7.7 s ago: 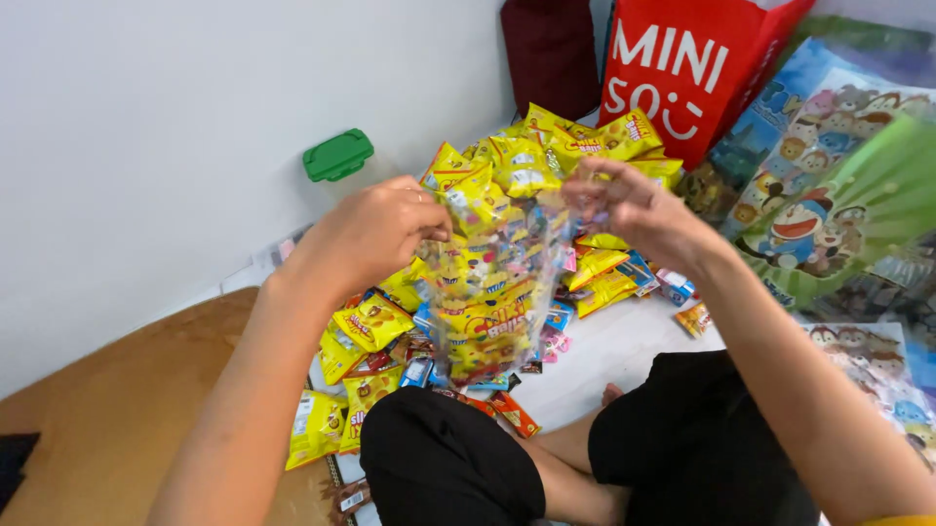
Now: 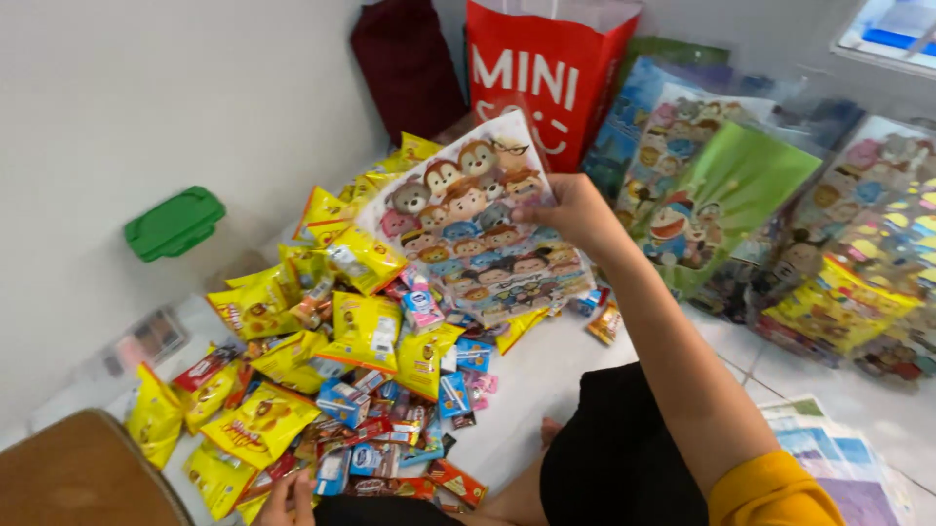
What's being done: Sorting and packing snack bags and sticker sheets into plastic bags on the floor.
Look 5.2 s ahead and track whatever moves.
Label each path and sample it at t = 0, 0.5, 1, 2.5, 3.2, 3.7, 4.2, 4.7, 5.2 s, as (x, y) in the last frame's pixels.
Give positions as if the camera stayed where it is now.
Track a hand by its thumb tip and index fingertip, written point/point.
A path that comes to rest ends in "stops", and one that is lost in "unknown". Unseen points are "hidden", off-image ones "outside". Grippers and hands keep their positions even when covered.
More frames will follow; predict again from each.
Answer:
Disney Tsum Tsum plastic bag: (480, 226) (378, 314) (392, 292) (433, 337) (439, 338) (435, 342) (435, 352) (430, 351) (429, 339)
small blue milk carton: hidden hidden (549, 291) (549, 291) (549, 291) (549, 291) (568, 282) (493, 283) (404, 381)
left hand: (303, 477)/(309, 469) (328, 422)/(298, 388) (330, 308)/(336, 300) (422, 412)/(378, 365) (409, 420)/(415, 408) (409, 431)/(421, 393) stops
right hand: (511, 217)/(518, 210) (410, 302)/(416, 297) (448, 235)/(447, 230) (498, 370)/(505, 361) (492, 379)/(490, 374) (557, 289)/(568, 298) (582, 279)/(601, 292) (525, 301)/(506, 285) (438, 357)/(397, 377)

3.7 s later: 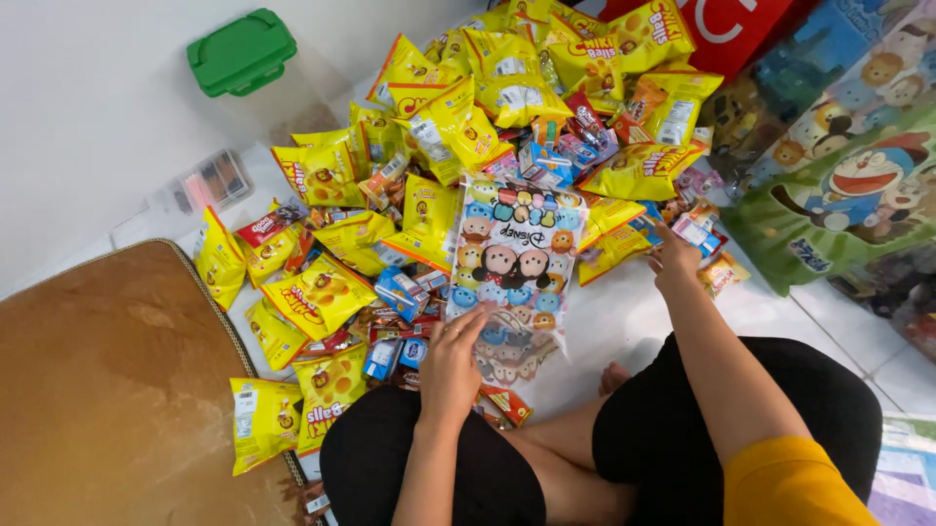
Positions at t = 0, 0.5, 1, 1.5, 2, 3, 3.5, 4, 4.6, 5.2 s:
Disney Tsum Tsum plastic bag: (515, 266) (510, 274) (505, 273) (508, 260) (512, 259) (509, 261) (513, 279) (521, 283) (521, 283) (508, 284)
small blue milk carton: (648, 224) (683, 223) (634, 225) (490, 324) (489, 333) (505, 343) (511, 354) stops
red Good Time cookie packet: hidden hidden hidden hidden hidden hidden hidden (633, 236) (577, 264) (543, 309)
left hand: (467, 356)/(489, 319) (466, 358)/(485, 322) (469, 359)/(483, 324) (471, 359)/(483, 321) (477, 353)/(488, 319) (486, 362)/(489, 312) (486, 367)/(486, 318) (483, 366)/(483, 319) (486, 363)/(484, 318) (486, 372)/(486, 323)
right hand: (658, 224)/(667, 237) (697, 221)/(714, 240) (653, 249)/(632, 222) (527, 296)/(470, 303) (510, 336)/(500, 312) (518, 308)/(506, 301) (592, 283)/(591, 259) (659, 228)/(659, 224) (617, 263)/(612, 256) (552, 340)/(563, 311)

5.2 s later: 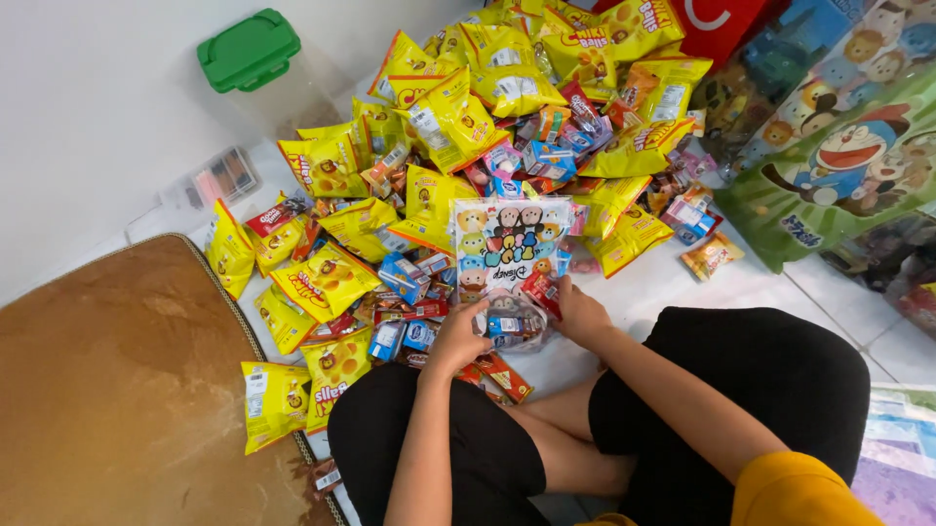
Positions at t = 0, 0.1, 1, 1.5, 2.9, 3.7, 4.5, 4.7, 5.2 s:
red Good Time cookie packet: (543, 292) (548, 285) (570, 218) (511, 337) (523, 349) (530, 345) (510, 346) (514, 347) (524, 350)
small pink candy packet: (584, 266) (584, 266) (584, 266) (584, 266) hidden (597, 204) hidden hidden hidden
right hand: (552, 322)/(562, 294) (554, 320)/(565, 291) (561, 242)/(570, 246) (526, 333)/(528, 330) (587, 284)/(588, 273) (609, 217)/(612, 205) (528, 333)/(530, 329) (520, 338)/(516, 335) (549, 263)/(543, 258)

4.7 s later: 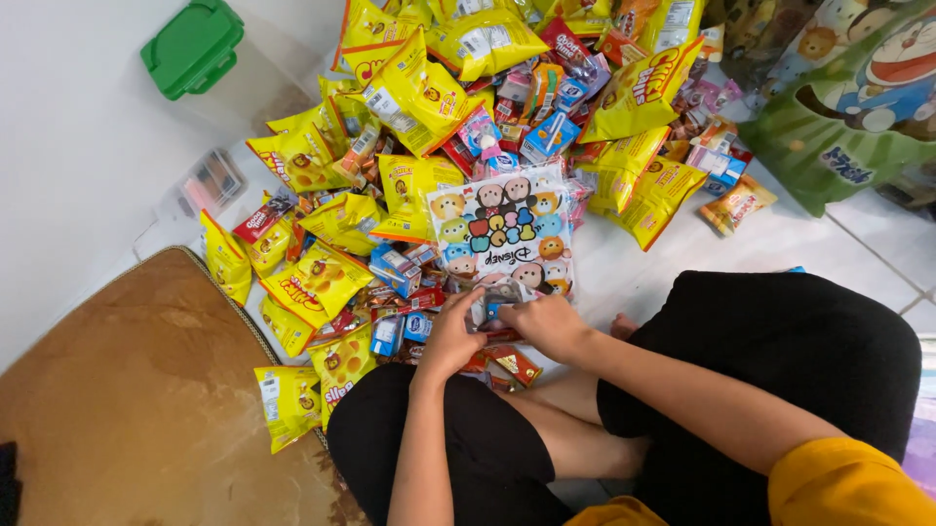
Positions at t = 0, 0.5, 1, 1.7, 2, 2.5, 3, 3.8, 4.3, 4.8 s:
long red and gold wafer packet: hidden hidden hidden (603, 123) (583, 148) (507, 267) (503, 309) (511, 316) stops
right hand: (511, 324)/(507, 321) (531, 243)/(524, 238) (586, 163)/(605, 141) (635, 146)/(644, 105) (615, 181)/(625, 139) (507, 303)/(512, 276) (536, 302)/(524, 299) (531, 281)/(525, 280) (551, 135)/(534, 120) (541, 114)/(553, 111)

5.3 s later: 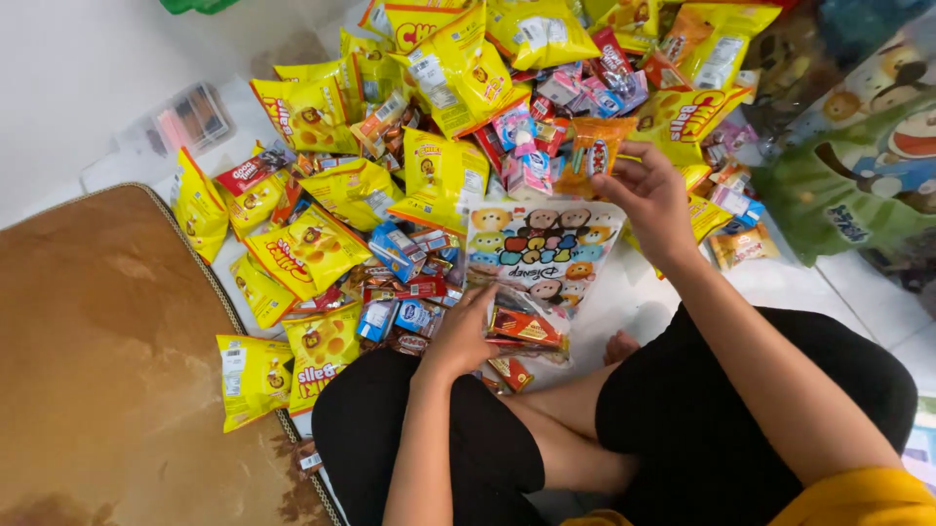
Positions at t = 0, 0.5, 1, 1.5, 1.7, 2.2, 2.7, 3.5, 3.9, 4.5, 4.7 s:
Disney Tsum Tsum plastic bag: (535, 272) (525, 248) (531, 253) (527, 252) (527, 252) (527, 255) (530, 256) (531, 253) (520, 206) (525, 244) (525, 247)
small orange snack packet: (592, 155) (516, 318) (510, 339) (518, 309) (523, 310) (533, 314) (535, 316) (536, 317) hidden hidden hidden
yellow Chiki Balls snack bag: (693, 180) (693, 180) (693, 180) (693, 180) (693, 180) (693, 180) (693, 180) (657, 139) (523, 271) (522, 329) (533, 319)
right hand: (593, 181)/(609, 148) (527, 334)/(532, 309) (518, 350)/(519, 327) (549, 306)/(547, 302) (548, 302)/(539, 297) (593, 257)/(573, 239) (663, 200)/(647, 186) (687, 122)/(696, 121) (548, 260)/(570, 269) (544, 327)/(555, 316) (520, 344)/(570, 253)

